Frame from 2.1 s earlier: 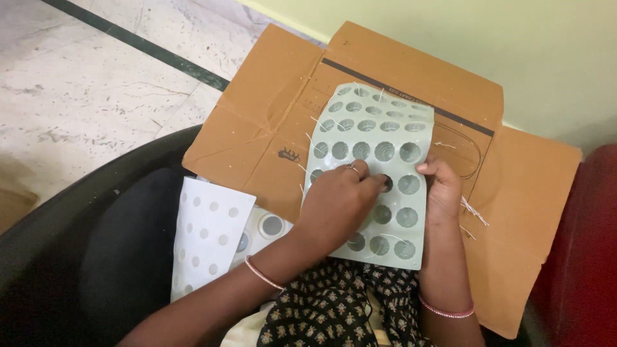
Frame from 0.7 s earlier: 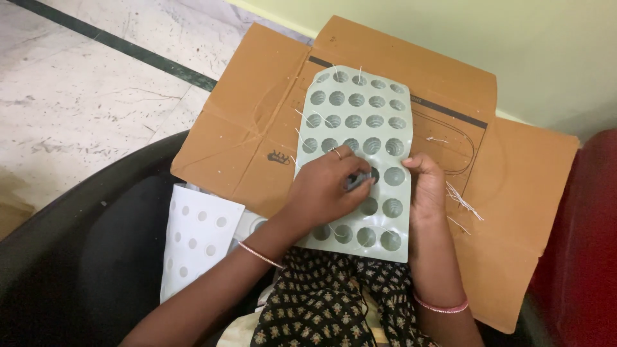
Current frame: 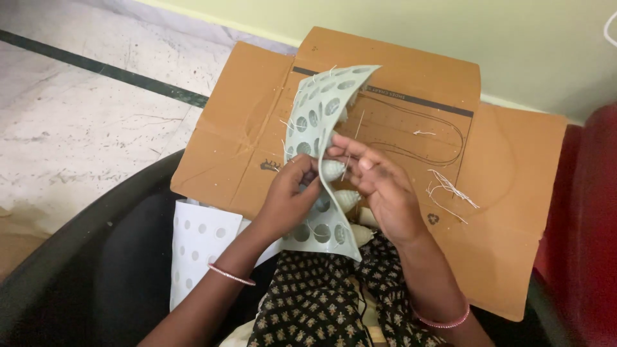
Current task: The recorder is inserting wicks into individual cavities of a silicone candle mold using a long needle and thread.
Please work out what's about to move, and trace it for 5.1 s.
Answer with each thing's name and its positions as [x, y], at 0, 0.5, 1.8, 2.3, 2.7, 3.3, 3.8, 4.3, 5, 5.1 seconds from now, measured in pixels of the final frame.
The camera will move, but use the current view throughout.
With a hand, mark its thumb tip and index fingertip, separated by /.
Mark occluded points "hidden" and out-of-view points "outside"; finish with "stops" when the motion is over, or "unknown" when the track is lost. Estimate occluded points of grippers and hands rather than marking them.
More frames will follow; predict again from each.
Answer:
pale green silicone candle mold: [323, 159] [320, 159] [319, 162] [321, 164] [321, 162] [321, 165] [335, 171] [332, 153] [316, 146] [316, 146]
long metal needle: [356, 137] [343, 144] [344, 155] [346, 155] [346, 150] [352, 152] [399, 122] [443, 94] [493, 155] [488, 159]
short white wick thread: hidden hidden [318, 186] [317, 186] [319, 187] [323, 184] [361, 178] [354, 168] [345, 154] [345, 154]
left hand: [325, 179]/[322, 178] [322, 177]/[324, 177] [319, 179]/[329, 179] [317, 180]/[321, 187] [320, 186]/[319, 192] [319, 183]/[319, 189] [301, 145]/[285, 129] [300, 126]/[294, 105] [436, 175]/[440, 166] [437, 176]/[438, 166]
right hand: [363, 164]/[338, 141] [354, 147]/[325, 139] [356, 147]/[324, 141] [357, 149]/[327, 144] [358, 146]/[328, 144] [365, 147]/[333, 142] [384, 156]/[385, 154] [445, 122]/[437, 119] [492, 186]/[481, 175] [486, 184]/[475, 176]

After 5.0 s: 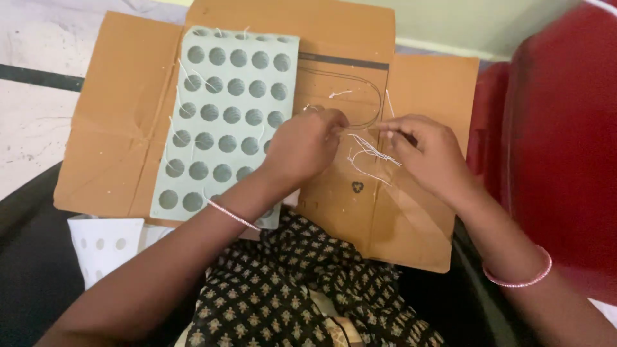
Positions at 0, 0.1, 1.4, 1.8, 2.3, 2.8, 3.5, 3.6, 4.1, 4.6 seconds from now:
long metal needle: [390, 106] [386, 111] hidden hidden [350, 127] [342, 134] [316, 159] [312, 162] [310, 162] [334, 153]
short white wick thread: [366, 147] [366, 147] [306, 130] [355, 137] [330, 139] [327, 156] [320, 155] [321, 154] [328, 153] [329, 149]
left hand: [335, 138]/[339, 127] [339, 138]/[339, 126] [312, 131]/[306, 123] [347, 159]/[340, 148] [311, 123]/[326, 125] [322, 143]/[323, 160] [318, 160]/[322, 162] [321, 170]/[319, 170] [318, 167]/[317, 167] [308, 141]/[312, 149]
right hand: [393, 140]/[383, 130] [388, 139]/[377, 131] [356, 141]/[336, 148] [368, 134]/[358, 135] [347, 161]/[343, 162] [349, 153]/[345, 153] [355, 149]/[345, 133] [348, 154]/[335, 131] [342, 165]/[334, 164] [346, 152]/[339, 151]

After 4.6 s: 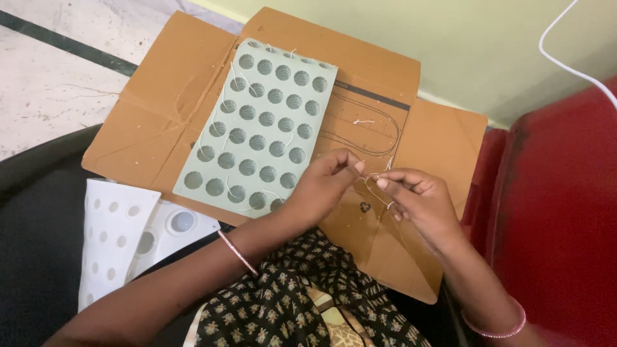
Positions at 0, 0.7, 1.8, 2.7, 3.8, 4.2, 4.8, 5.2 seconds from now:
long metal needle: [377, 181] [408, 178] [398, 178] [401, 183] [399, 185] [397, 183] [362, 165] [347, 167]
short white wick thread: [371, 176] [424, 172] [409, 163] [415, 169] [414, 170] [412, 167] [391, 175] [374, 177]
left hand: [356, 165]/[357, 174] [373, 190]/[373, 192] [381, 205]/[380, 206] [383, 208]/[380, 208] [382, 209]/[378, 207] [380, 208]/[378, 207] [366, 179]/[367, 180] [370, 174]/[372, 182]
right hand: [384, 183]/[377, 181] [423, 168]/[414, 166] [419, 168]/[414, 168] [421, 170]/[419, 175] [421, 170]/[418, 176] [417, 169]/[412, 172] [398, 180]/[393, 175] [377, 186]/[376, 175]

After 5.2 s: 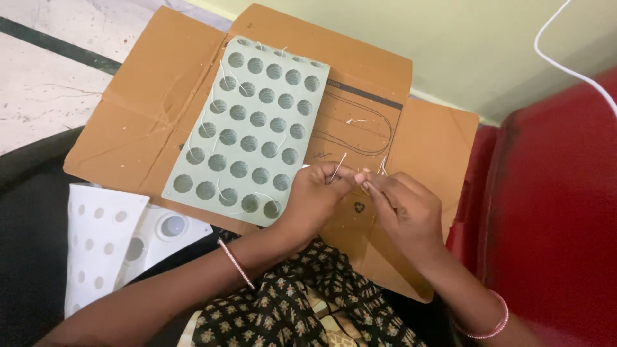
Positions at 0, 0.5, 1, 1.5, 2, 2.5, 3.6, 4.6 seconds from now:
long metal needle: [337, 168] [352, 177] [346, 170] [366, 174] [386, 163] [291, 165] [268, 171] [271, 175]
short white wick thread: [364, 177] [367, 177] [369, 177] [388, 176] [407, 173] [329, 138] [285, 153] [287, 153]
left hand: [360, 175]/[363, 183] [360, 179]/[356, 183] [353, 173]/[349, 190] [363, 183]/[372, 191] [382, 181]/[391, 180] [294, 168]/[296, 154] [265, 174]/[269, 162] [265, 179]/[270, 166]
right hand: [368, 186]/[367, 176] [372, 191]/[368, 179] [376, 185]/[373, 179] [389, 179]/[389, 172] [399, 173]/[400, 166] [311, 143]/[312, 132] [271, 153]/[279, 142] [274, 154]/[278, 148]

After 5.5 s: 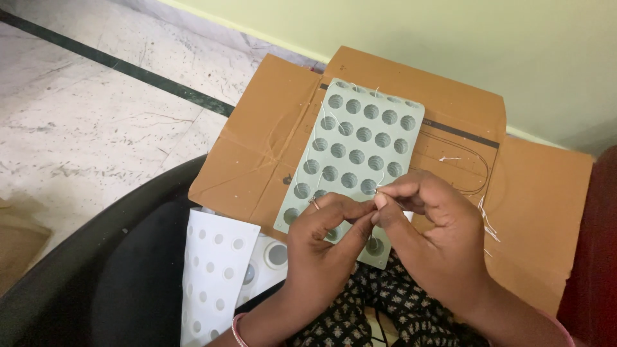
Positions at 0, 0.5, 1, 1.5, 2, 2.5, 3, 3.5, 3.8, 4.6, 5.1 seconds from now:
pale green silicone candle mold: [353, 168] [353, 168] [353, 168] [353, 168] [353, 168] [353, 168] [350, 179] [339, 136] [376, 159] [362, 175] [352, 177]
long metal needle: [373, 221] [361, 229] [359, 212] [357, 211] [350, 228] [369, 211] [436, 150] [513, 116] [539, 112] [361, 154] [450, 160]
short white wick thread: [381, 191] [368, 196] [363, 197] [361, 192] [359, 190] [379, 178] [473, 120] [559, 114] [590, 112] [387, 138] [498, 152]
left hand: [373, 220]/[374, 212] [362, 211]/[363, 187] [357, 205]/[356, 192] [353, 201]/[350, 188] [350, 199]/[353, 188] [339, 185]/[342, 183] [323, 146]/[302, 139] [361, 82]/[336, 65] [365, 209]/[375, 200] [292, 167]/[260, 154] [345, 212]/[331, 168]
right hand: [381, 202]/[381, 197] [376, 205]/[370, 200] [374, 203]/[364, 199] [368, 204]/[353, 205] [368, 202]/[352, 205] [388, 183]/[376, 189] [478, 124]/[470, 124] [580, 112]/[561, 113] [601, 122]/[573, 111] [385, 142]/[380, 141] [495, 155]/[488, 156]

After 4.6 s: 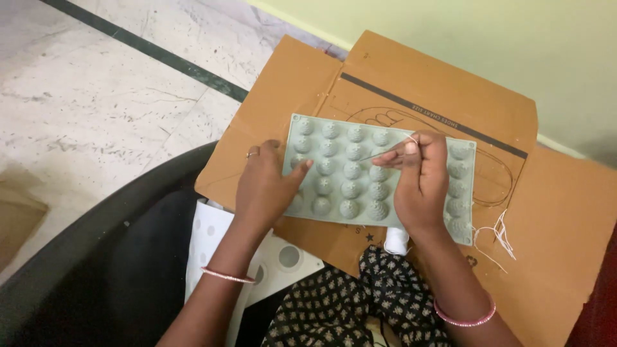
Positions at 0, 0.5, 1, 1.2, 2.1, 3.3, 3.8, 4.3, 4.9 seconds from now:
long metal needle: [383, 154] [475, 169] [495, 177] [498, 176] [480, 174] [407, 192] [404, 194] [405, 194] [390, 196]
short white wick thread: [413, 140] [528, 166] [546, 176] [549, 176] [535, 169] [438, 186] [423, 190] [425, 190] [394, 192]
white thread spool: [396, 240] [396, 240] [390, 237] [398, 236] [423, 289] [410, 279] stops
left hand: [309, 161]/[276, 143] [361, 212]/[353, 167] [370, 229]/[372, 235] [401, 254]/[373, 272] [407, 318]/[383, 301] [321, 174]/[297, 165] stops
right hand: [410, 145]/[404, 142] [524, 169]/[517, 169] [544, 179]/[536, 175] [548, 176]/[537, 174] [530, 176]/[520, 175] [438, 190]/[436, 189] [427, 188]/[424, 189] [431, 190]/[427, 192] [407, 195]/[403, 186]

